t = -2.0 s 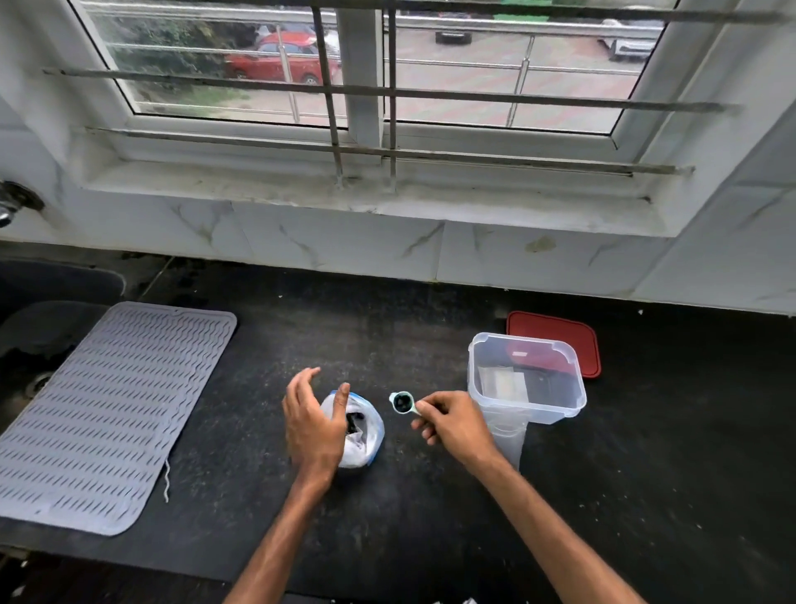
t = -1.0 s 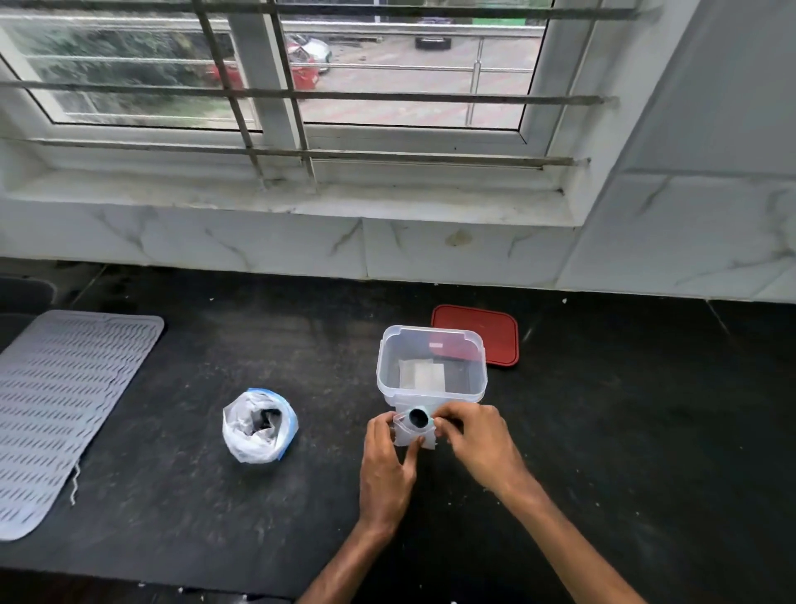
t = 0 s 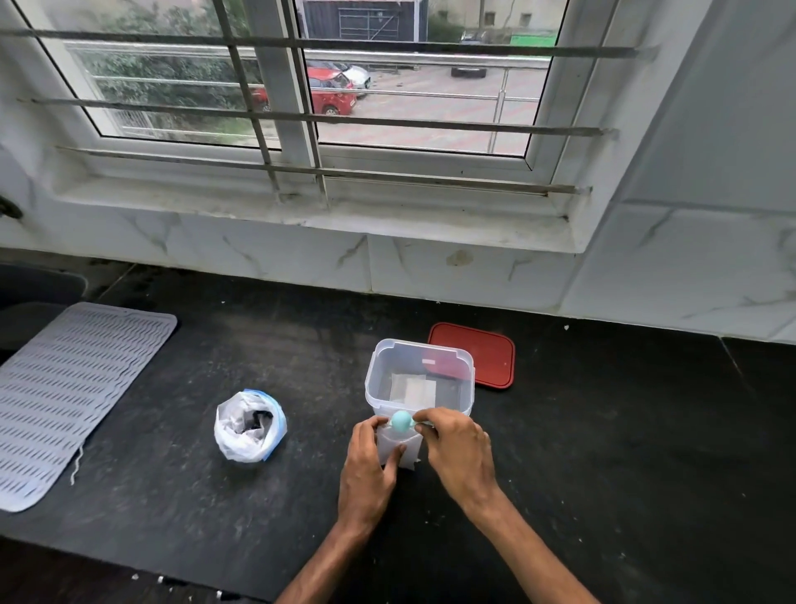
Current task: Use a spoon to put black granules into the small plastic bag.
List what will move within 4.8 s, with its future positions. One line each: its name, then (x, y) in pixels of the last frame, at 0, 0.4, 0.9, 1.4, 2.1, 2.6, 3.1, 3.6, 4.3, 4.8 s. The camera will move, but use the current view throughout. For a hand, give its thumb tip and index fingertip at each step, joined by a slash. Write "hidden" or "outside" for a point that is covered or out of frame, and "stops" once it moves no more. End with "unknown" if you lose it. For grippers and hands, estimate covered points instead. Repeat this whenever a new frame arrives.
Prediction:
light blue measuring spoon: (408, 422) (402, 413) (259, 420) (259, 406) (264, 408) (271, 407) (263, 407) (270, 423) stops
left hand: (402, 449)/(387, 421) (382, 452)/(364, 414) (252, 420)/(241, 388) (241, 406)/(242, 404) (242, 403)/(244, 417) (242, 403)/(244, 405) (259, 433)/(237, 421) (250, 438)/(231, 421) (249, 431)/(236, 421) (260, 426)/(234, 421)
right hand: (416, 428)/(414, 419) (415, 417)/(411, 411) (264, 424)/(265, 421) (267, 406)/(272, 403) (265, 412)/(269, 411) (274, 411)/(275, 408) (269, 411)/(267, 408) (276, 428)/(276, 427) (276, 435)/(271, 432) (273, 433)/(267, 432)

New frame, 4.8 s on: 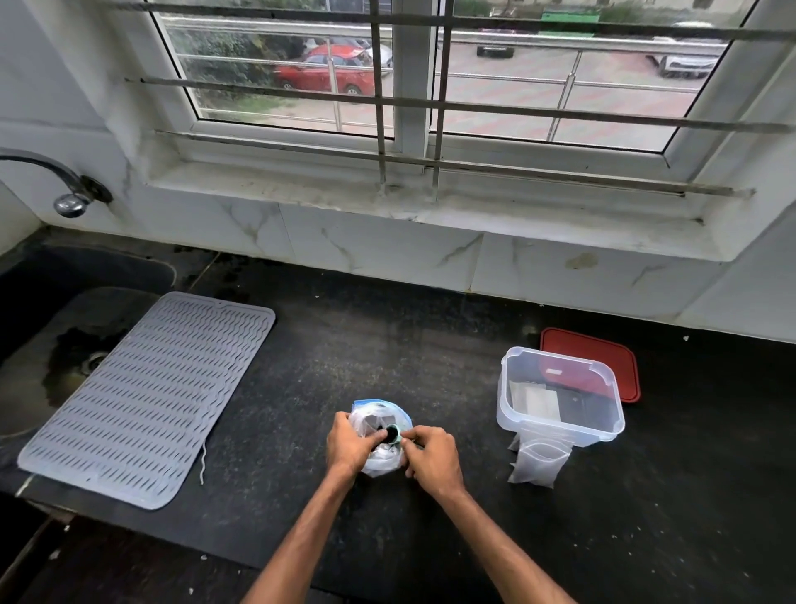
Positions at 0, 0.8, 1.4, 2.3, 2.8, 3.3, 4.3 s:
light blue measuring spoon: (397, 436) (402, 437) (508, 414) (564, 451) (571, 456) (579, 443) (392, 428)
small clear zip bag: (539, 461) (539, 461) (539, 461) (555, 469) (554, 472) (553, 469) (543, 464)
left hand: (389, 434)/(359, 426) (383, 422)/(361, 427) (473, 424)/(456, 401) (532, 460)/(541, 440) (532, 456)/(536, 436) (529, 450)/(531, 440) (380, 449)/(363, 440)
right hand: (406, 443)/(397, 440) (414, 445)/(407, 440) (519, 425)/(512, 419) (575, 459)/(564, 443) (574, 464)/(569, 449) (587, 445)/(581, 440) (403, 430)/(400, 428)

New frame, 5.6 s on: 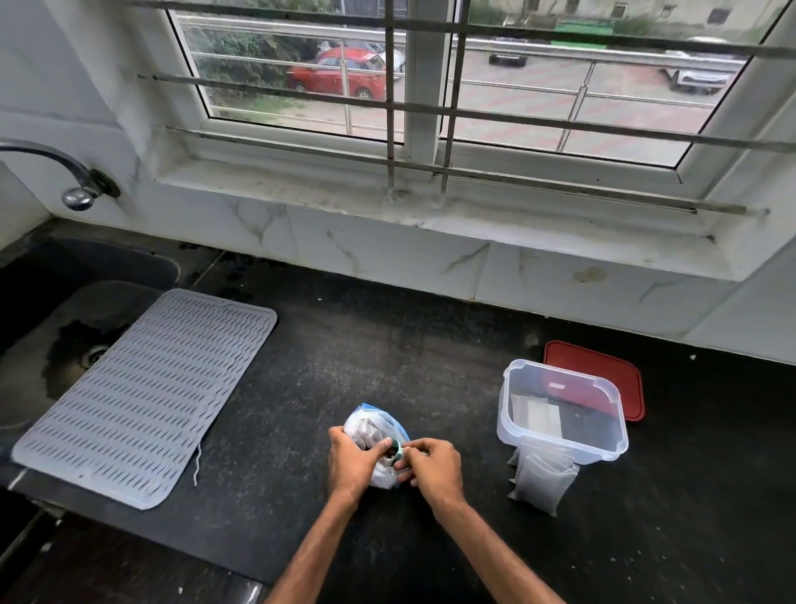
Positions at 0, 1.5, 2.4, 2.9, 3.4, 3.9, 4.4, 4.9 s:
light blue measuring spoon: (398, 450) (415, 435) (576, 465) (571, 463) (648, 470) (658, 490) stops
small clear zip bag: (544, 481) (544, 481) (555, 489) (556, 491) (564, 491) (583, 500) (563, 488) (537, 477)
left hand: (392, 442)/(355, 435) (383, 426)/(346, 410) (539, 477)/(538, 456) (535, 471)/(539, 454) (548, 470)/(541, 466) (565, 486)/(561, 486) (552, 478)/(552, 474) (532, 464)/(527, 459)
right hand: (411, 458)/(401, 453) (429, 443)/(419, 441) (585, 468)/(578, 460) (579, 474)/(570, 458) (666, 483)/(657, 473) (657, 505)/(668, 480) (560, 481)/(560, 468) (536, 465)/(539, 460)

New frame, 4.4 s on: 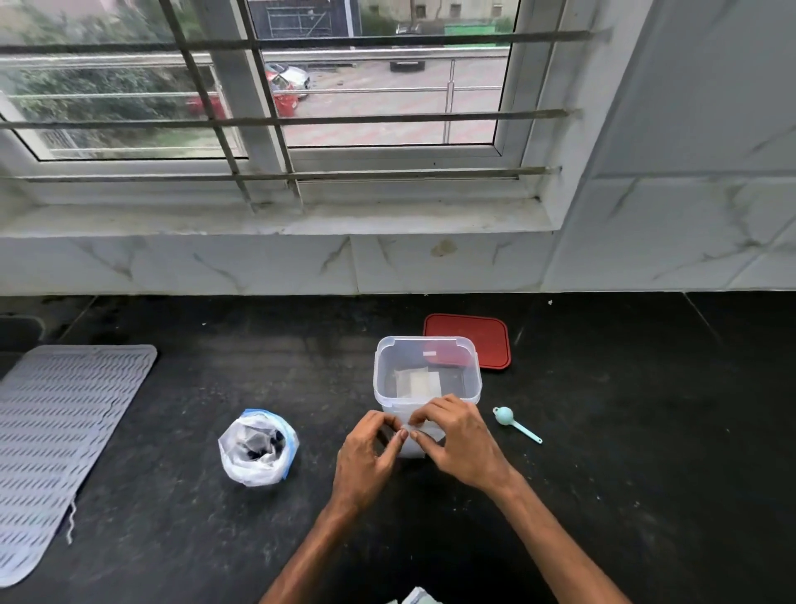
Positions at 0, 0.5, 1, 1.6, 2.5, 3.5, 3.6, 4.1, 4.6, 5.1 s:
small clear zip bag: (414, 440) (391, 436) (389, 424) (398, 425) (409, 430) (414, 441) stops
small clear zip bag: hidden hidden hidden hidden hidden hidden hidden (402, 384) (389, 383) (363, 416)
left hand: (406, 434)/(403, 431) (387, 426)/(382, 423) (388, 419)/(381, 411) (393, 418)/(389, 409) (399, 421)/(393, 415) (382, 404)/(375, 408) (379, 400)/(372, 404) (359, 431)/(352, 437) (381, 414)/(381, 420) (362, 422)/(363, 427)
right hand: (412, 435)/(413, 423) (389, 426)/(393, 421) (393, 417)/(397, 413) (405, 416)/(407, 414) (419, 421)/(423, 419) (428, 383)/(432, 382) (419, 376)/(418, 375) (419, 392)/(414, 389) (402, 387)/(402, 366) (367, 420)/(375, 414)

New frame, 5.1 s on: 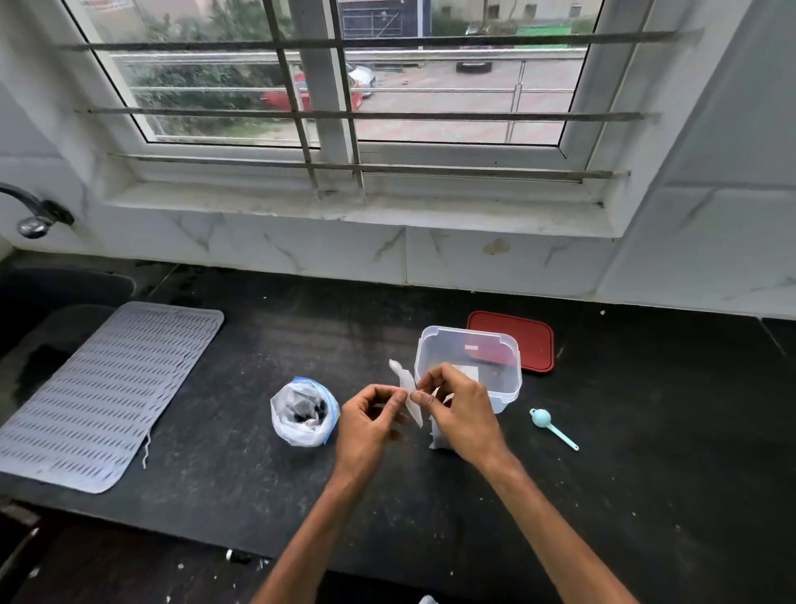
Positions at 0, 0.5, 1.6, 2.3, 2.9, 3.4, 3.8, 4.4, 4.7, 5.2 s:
small clear zip bag: (407, 391) (378, 415) (371, 447) (344, 449) (334, 447) (348, 451) (340, 446) (332, 451) (356, 455) (423, 467)
left hand: (405, 397)/(405, 401) (367, 409)/(365, 420) (375, 468)/(373, 419) (349, 460)/(345, 436) (322, 456)/(328, 432) (356, 476)/(341, 413) (332, 457)/(334, 433) (340, 454)/(333, 428) (366, 455)/(365, 431) (440, 460)/(440, 426)
right hand: (410, 396)/(418, 391) (380, 407)/(386, 410) (347, 448)/(349, 434) (324, 469)/(320, 426) (277, 477)/(310, 454) (321, 498)/(328, 477) (292, 496)/(310, 474) (314, 469)/(307, 439) (340, 472)/(341, 453) (423, 451)/(411, 443)

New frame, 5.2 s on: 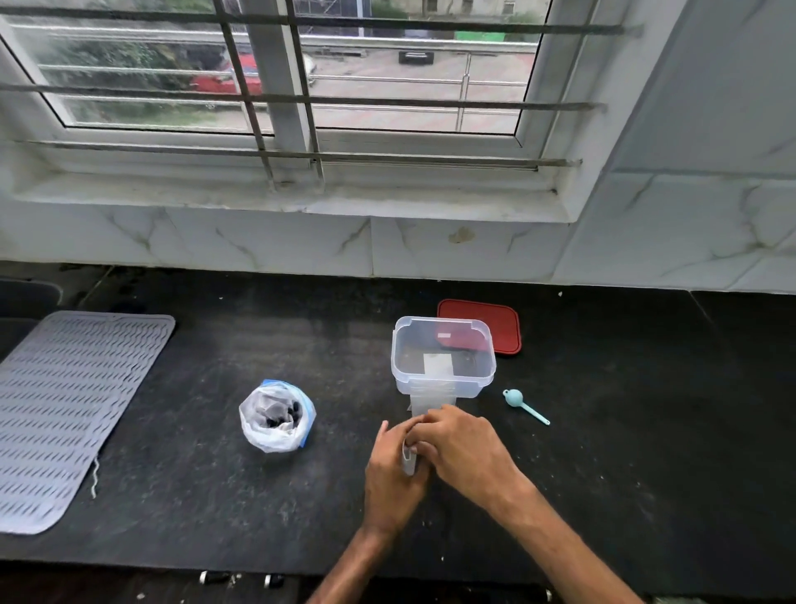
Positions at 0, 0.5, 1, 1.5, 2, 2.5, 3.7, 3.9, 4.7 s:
light blue measuring spoon: (524, 406) (524, 406) (524, 406) (523, 402) (532, 335) (292, 405) (270, 424) (263, 412) hidden
white and blue bag of black granules: (276, 416) (276, 416) (276, 416) (276, 416) (276, 416) (279, 419) (263, 422) (265, 427) (256, 437)
small clear zip bag: (409, 457) (430, 439) (430, 444) (435, 447) stops
left hand: (428, 448)/(426, 414) (446, 453)/(408, 400) (456, 446)/(415, 395) (445, 430)/(415, 390) (278, 439)/(250, 450) (282, 429)/(263, 435) (245, 445)/(253, 437) (255, 445)/(257, 438) (237, 444)/(237, 441)
right hand: (412, 441)/(399, 435) (464, 446)/(446, 435) (469, 440)/(453, 415) (519, 403)/(530, 382) (533, 339)/(526, 329) (289, 414)/(296, 418) (285, 422)/(286, 421) (283, 417)/(279, 414) (283, 424)/(286, 425)

